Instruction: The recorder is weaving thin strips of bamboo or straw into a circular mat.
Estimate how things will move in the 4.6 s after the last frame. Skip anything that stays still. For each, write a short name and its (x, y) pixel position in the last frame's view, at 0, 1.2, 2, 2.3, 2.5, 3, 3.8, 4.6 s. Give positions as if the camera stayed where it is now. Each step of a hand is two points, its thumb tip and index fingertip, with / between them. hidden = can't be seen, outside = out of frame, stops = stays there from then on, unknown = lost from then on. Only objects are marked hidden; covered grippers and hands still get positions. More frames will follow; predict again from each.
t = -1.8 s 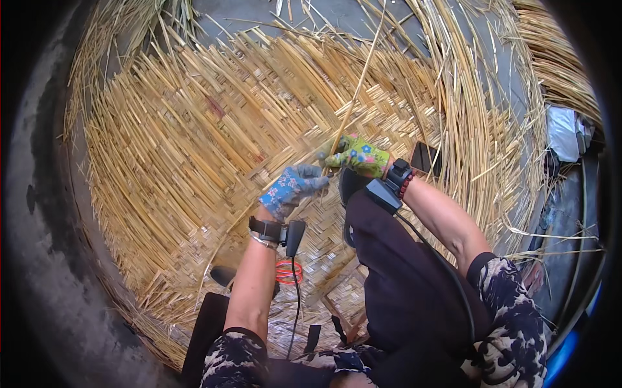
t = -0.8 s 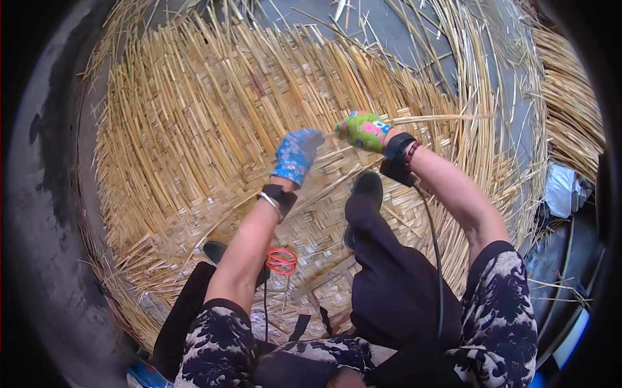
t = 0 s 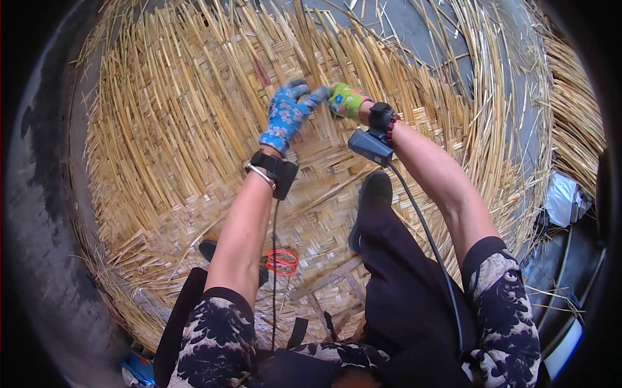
long thin reed strip: (326, 152) (290, 149) (280, 149) (279, 153) (287, 147) (356, 123) (348, 131) (347, 134)
left hand: (319, 94)/(312, 89) (285, 158)/(279, 152) (262, 147)/(256, 142) (262, 141)/(257, 135) (254, 133)/(240, 127) (348, 127)/(342, 129) (340, 120)/(332, 127) (337, 121)/(332, 129)
right hand: (327, 106)/(325, 104) (295, 154)/(285, 150) (286, 158)/(290, 147) (283, 157)/(286, 149) (284, 144)/(281, 139) (394, 137)/(391, 138) (349, 120)/(357, 108) (341, 125)/(343, 116)

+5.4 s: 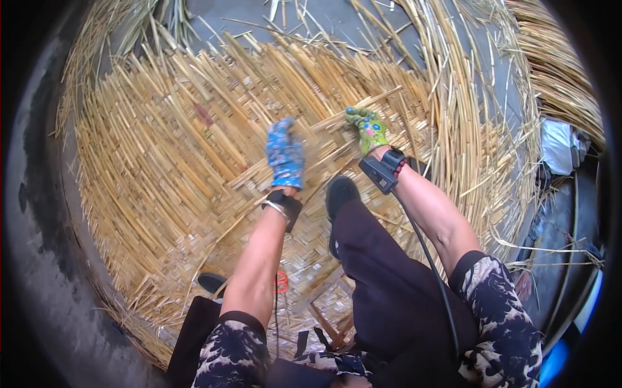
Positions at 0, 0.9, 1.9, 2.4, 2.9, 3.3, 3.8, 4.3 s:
left hand: (293, 133)/(291, 119) (323, 113)/(312, 109) (324, 119)/(321, 115) (364, 97)/(355, 101) (351, 92)/(344, 89) (349, 98)/(338, 82) (355, 114)/(341, 79) (350, 128)/(349, 101)
right hand: (352, 116)/(350, 109) (341, 94)/(338, 90) (364, 97)/(361, 90) (378, 99)/(374, 86) (353, 88)/(357, 73) (354, 90)/(356, 89) (355, 96)/(363, 89) (353, 97)/(362, 76)

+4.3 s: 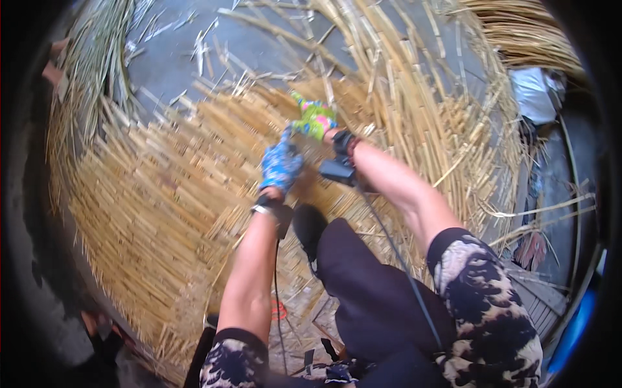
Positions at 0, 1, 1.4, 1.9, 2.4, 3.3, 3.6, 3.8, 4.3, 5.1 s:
long thin reed strip: hidden hidden hidden hidden hidden (452, 159) (538, 103) (591, 246) hidden hidden
right hand: (295, 124)/(298, 99) (476, 214)/(476, 212) (444, 241)/(444, 239) (439, 229)/(438, 227) (441, 206)/(439, 202) (453, 158)/(451, 150) (538, 99)/(533, 80) unknown

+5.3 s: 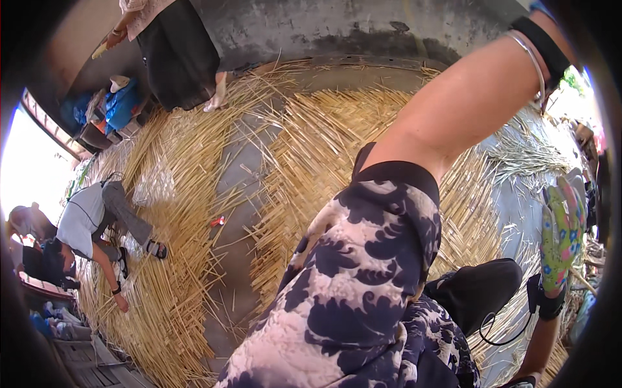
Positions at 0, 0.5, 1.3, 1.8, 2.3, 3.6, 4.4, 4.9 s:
long thin reed strip: (487, 93) (466, 73) (434, 212) (427, 218) (425, 217) (420, 214) (420, 210) (415, 209)
left hand: (524, 47)/(522, 49) (486, 109)/(484, 108) (429, 202)/(429, 209) (422, 205)/(421, 207) (420, 210)/(419, 212) (423, 213)/(423, 213) (422, 210)/(421, 209) (419, 210)/(416, 210)
right hand: (549, 209)/(554, 188) (520, 184)/(516, 178) (443, 226)/(442, 224) (434, 226)/(430, 230) (430, 222)/(426, 224) (426, 223)/(421, 224) (427, 217)/(423, 223) (421, 222)/(419, 220)

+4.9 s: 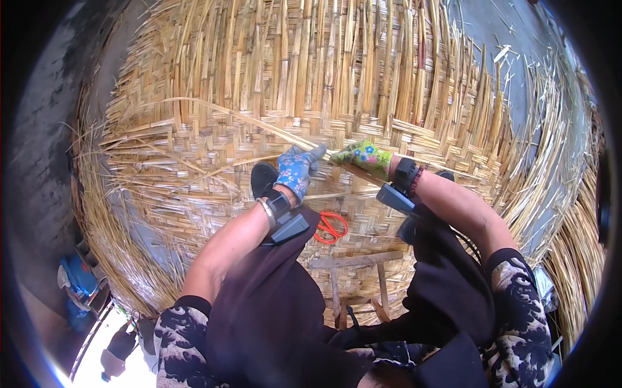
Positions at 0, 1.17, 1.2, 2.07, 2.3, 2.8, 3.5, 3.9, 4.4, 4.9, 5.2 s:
long thin reed strip: (316, 149) (272, 135) (274, 134) (339, 113) (317, 63) (330, 42) (328, 51) (343, 73) (343, 93) (358, 101) (369, 106)
left hand: (322, 149)/(317, 151) (252, 124)/(241, 121) (249, 123)/(238, 120) (329, 121)/(332, 115) (321, 72)/(322, 78) (336, 44)/(337, 50) (331, 49)/(330, 48) (333, 84)/(343, 82) (319, 96)/(309, 96) stops
right hand: (341, 164)/(337, 160) (365, 166)/(364, 166) (365, 163)/(364, 163) (408, 109)/(402, 100) (397, 84)/(394, 66) (382, 69)/(391, 54) (374, 53)/(358, 47) (371, 46)/(362, 38) (413, 100)/(412, 101) (393, 106)/(397, 100) (414, 117)/(423, 118)

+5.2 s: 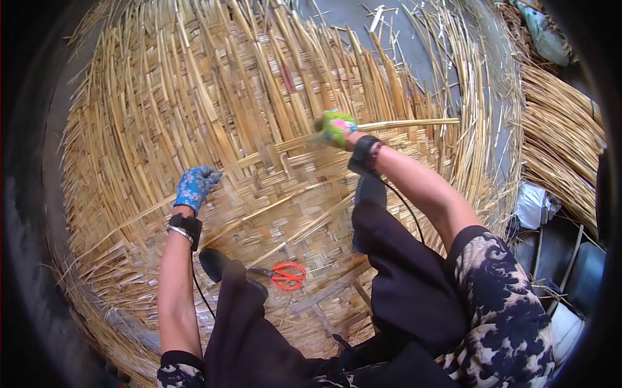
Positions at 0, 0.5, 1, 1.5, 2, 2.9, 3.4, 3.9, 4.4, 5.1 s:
long thin reed strip: (264, 155) (243, 172) (234, 177) (256, 166) (283, 156) (289, 161) (290, 160) (289, 159) (294, 163) (305, 148)
left hand: (219, 174)/(212, 177) (229, 179)/(219, 184) (176, 151)/(180, 136) (335, 5)/(335, 1) (303, 149)/(299, 150) (296, 138)/(288, 150) (296, 139)/(288, 151) (295, 140)/(288, 152) (291, 141)/(278, 131) (312, 155)/(316, 139)
right hand: (310, 142)/(320, 136) (289, 154)/(295, 152) (287, 158)/(292, 154) (315, 150)/(319, 142) (341, 129)/(337, 125) (318, 123)/(322, 111) (313, 124)/(319, 105) (319, 119)/(323, 110) (338, 78)/(321, 71) (345, 130)/(349, 119)

